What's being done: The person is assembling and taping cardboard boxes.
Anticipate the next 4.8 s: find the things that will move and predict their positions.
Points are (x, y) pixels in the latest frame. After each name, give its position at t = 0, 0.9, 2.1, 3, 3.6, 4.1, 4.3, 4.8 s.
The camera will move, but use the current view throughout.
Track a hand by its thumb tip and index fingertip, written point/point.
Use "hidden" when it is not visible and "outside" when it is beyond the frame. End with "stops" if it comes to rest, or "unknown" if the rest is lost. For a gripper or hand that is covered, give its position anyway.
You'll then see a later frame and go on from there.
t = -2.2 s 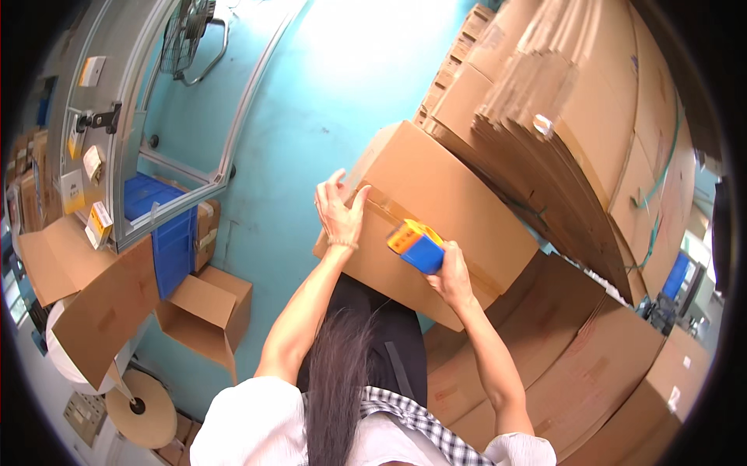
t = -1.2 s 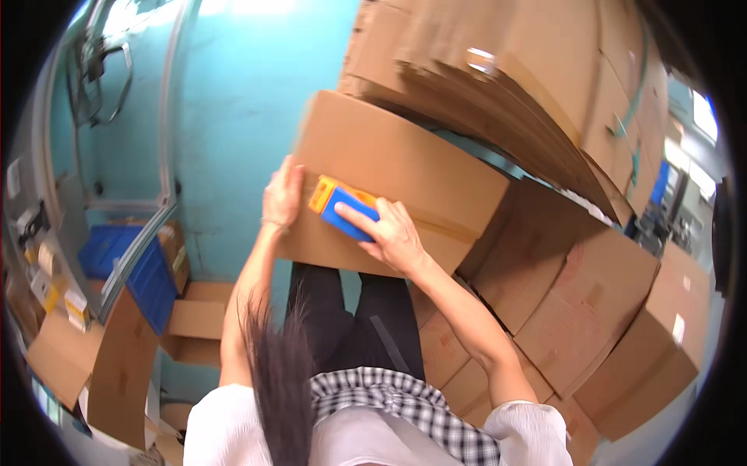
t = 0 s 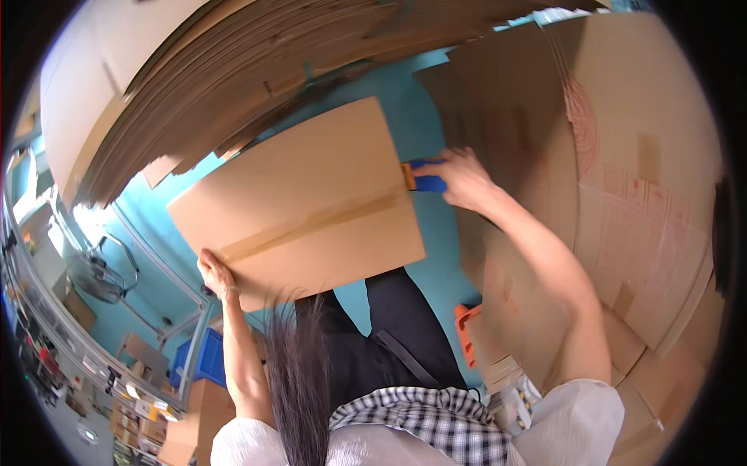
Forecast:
blue and orange tape dispenser: (425, 177) (407, 121) (385, 403) outside outside (600, 353) (333, 150) outside
brown cardboard box: (301, 210) (311, 177) (392, 338) hidden hidden hidden hidden hidden
left hand: (203, 253)/(205, 255) (214, 231)/(220, 232) (387, 362)/(387, 324) unknown
right hand: (445, 187)/(419, 171) (400, 123)/(412, 126) (384, 407)/(387, 399) outside unknown

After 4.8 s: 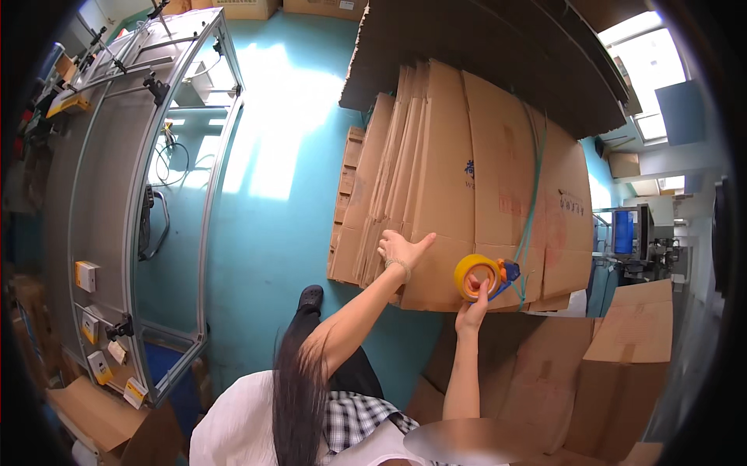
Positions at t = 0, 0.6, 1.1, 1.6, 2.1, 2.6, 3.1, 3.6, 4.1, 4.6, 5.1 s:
blue and orange tape dispenser: (486, 277) (484, 290) (484, 291) (477, 347) (526, 366) (342, 324) (365, 371) (404, 346) (356, 364) (355, 392) (389, 430)
brown cardboard box: hidden (459, 193) (406, 199) (325, 219) (342, 288) (342, 229) (318, 283) (358, 309) (359, 331) (337, 370) (322, 403)
left hand: (431, 241)/(399, 234) (442, 236)/(418, 236) (299, 228)/(297, 230) (151, 258)/(162, 260) (167, 296)/(179, 305) (334, 328)/(352, 332) (333, 343)/(310, 330) (318, 292)/(333, 283) (298, 306)/(298, 270) (305, 336)/(266, 311) (244, 384)/(247, 352)
right hand: (488, 282)/(475, 273) (489, 293)/(478, 282) (486, 296)/(494, 288) (473, 351)/(481, 350) (507, 369)/(510, 352) (342, 338)/(351, 320) (378, 369)/(382, 358) (423, 344)/(425, 339) (373, 357)/(372, 354) (361, 398)/(366, 391) (408, 434)/(411, 428)

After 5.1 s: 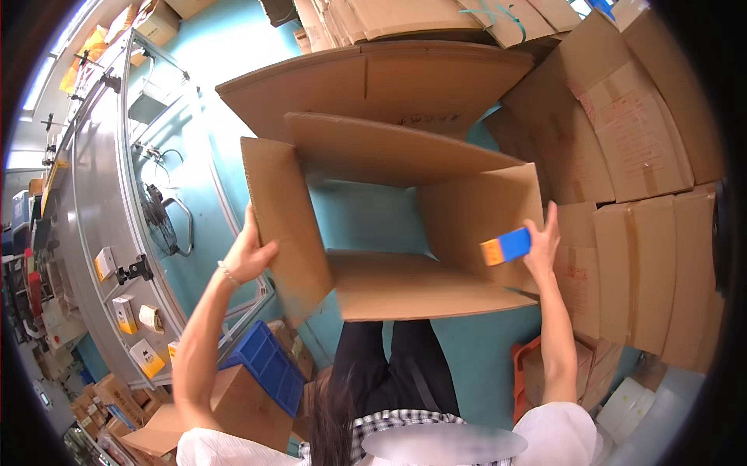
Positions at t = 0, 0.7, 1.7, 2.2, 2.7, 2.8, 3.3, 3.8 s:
blue and orange tape dispenser: (507, 247) (432, 245) (374, 219) (384, 250) (361, 251) (356, 251) (431, 249) (469, 240)
brown cardboard box: (391, 221) (395, 246) (363, 246) (348, 244) (346, 242) (348, 244) (381, 247) (382, 257)
left hand: (275, 241)/(259, 192) (393, 337)/(379, 304) (311, 250)/(308, 247) (349, 244)/(356, 244) (295, 247)/(295, 250) (314, 250)/(309, 252) (306, 242)/(311, 254) (300, 247)/(300, 257)
right hand: (531, 239)/(529, 226) (440, 249)/(451, 236) (385, 241)/(386, 219) (397, 265)/(389, 237) (384, 264)/(361, 244) (379, 261)/(353, 244) (455, 259)/(432, 248) (467, 242)/(478, 230)

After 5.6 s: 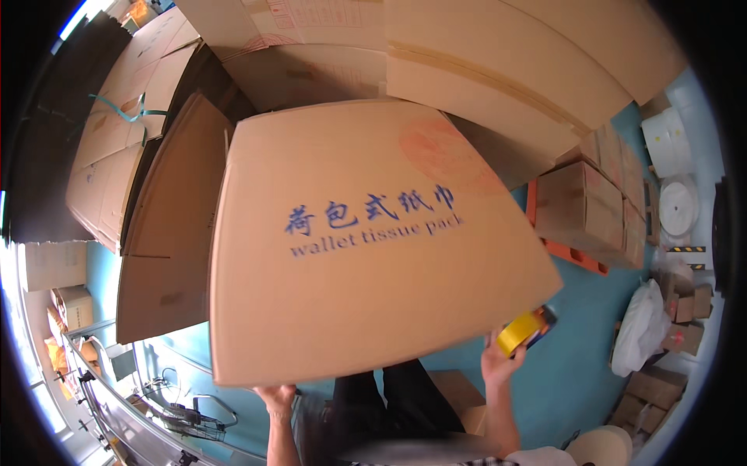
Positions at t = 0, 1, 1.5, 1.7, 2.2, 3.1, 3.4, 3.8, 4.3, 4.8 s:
blue and orange tape dispenser: (526, 331) (402, 310) (445, 254) (301, 267) (172, 262) (173, 227) (197, 236) (227, 294) (189, 298) (232, 287)
brown cardboard box: (368, 239) (359, 223) (383, 233) stops
brown cardboard box: (173, 221) (173, 221) (173, 221) (185, 236) (176, 260) (198, 274) (210, 323) (232, 324) (216, 326) (219, 341)
left hand: (288, 365)/(282, 357) (328, 276)/(310, 275) (232, 278)/(203, 273) (146, 295)/(121, 296) (150, 298)/(130, 294) (204, 339)/(198, 337) (238, 430)/(206, 416) (258, 387)/(243, 363) (237, 384)/(246, 366) (201, 375)/(203, 373)
right hand: (518, 341)/(512, 326) (402, 315)/(398, 317) (440, 266)/(444, 262) (306, 274)/(305, 254) (182, 242)/(167, 247) (175, 225)/(160, 213) (205, 222)/(187, 217) (237, 295)/(223, 283) (194, 297)/(176, 283) (235, 288)/(229, 278)

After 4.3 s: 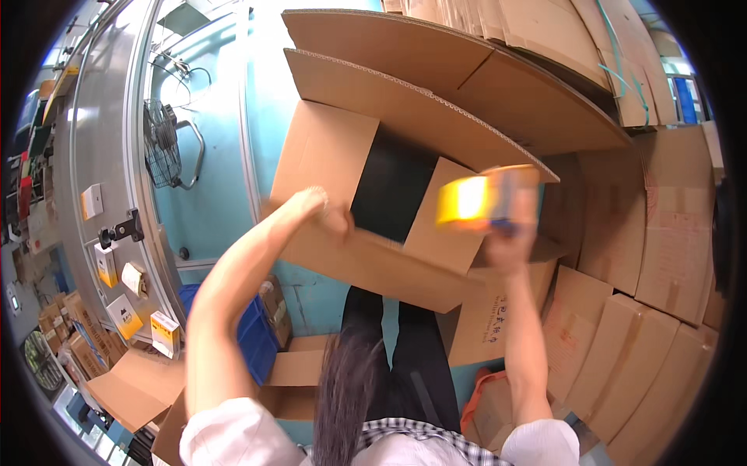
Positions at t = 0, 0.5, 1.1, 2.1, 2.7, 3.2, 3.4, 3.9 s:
blue and orange tape dispenser: (484, 202) (468, 218) (383, 219) (352, 209) (433, 246) (494, 247) (509, 240) (333, 211)
brown cardboard box: (391, 186) (374, 200) (347, 194) (355, 202) (391, 202) (386, 214) (399, 215) (376, 189)
left hand: (327, 251)/(345, 239) (287, 170)/(288, 169) (318, 184)/(319, 186) (255, 157)/(259, 160) (287, 160)/(288, 163) (279, 163)/(280, 169) (291, 167)/(295, 175) (259, 167)/(270, 179)
right hand: (488, 211)/(504, 181) (472, 226)/(481, 215) (395, 240)/(395, 208) (375, 244)/(351, 204) (454, 278)/(434, 251) (488, 243)/(491, 239) (495, 238)/(482, 237) (348, 235)/(371, 222)

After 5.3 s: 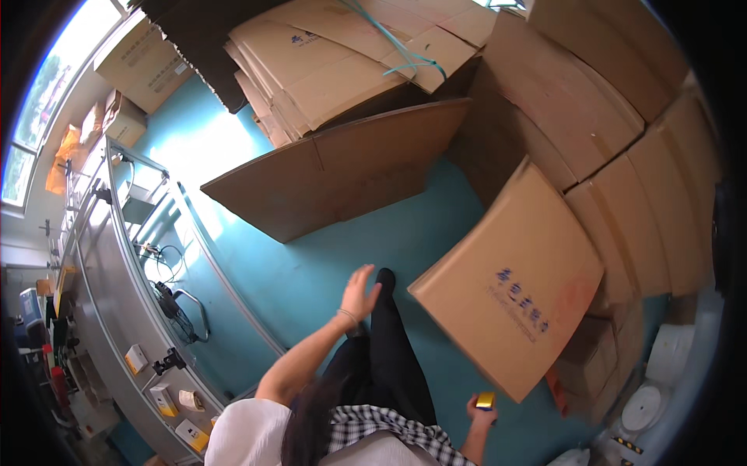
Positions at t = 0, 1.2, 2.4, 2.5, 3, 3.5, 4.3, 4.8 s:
blue and orange tape dispenser: (484, 403) (320, 147) (350, 236) (354, 227) (364, 184) (323, 254) (389, 214) (369, 240)
brown cardboard box: (338, 169) (310, 190) (274, 260) (269, 259) (303, 245) (321, 251) (350, 254) (354, 251)
left hand: (376, 287)/(366, 265) (279, 199)/(249, 215) (196, 292)/(178, 268) (182, 297)/(169, 271) (202, 264)/(198, 252) (271, 288)/(252, 274) (317, 283)/(309, 256) (348, 304)/(337, 283)
right hand: (497, 400)/(492, 394) (325, 143)/(333, 149) (372, 222)/(357, 214) (363, 224)/(348, 213) (378, 190)/(365, 171) (344, 255)/(334, 237) (403, 225)/(405, 208) (373, 248)/(377, 222)

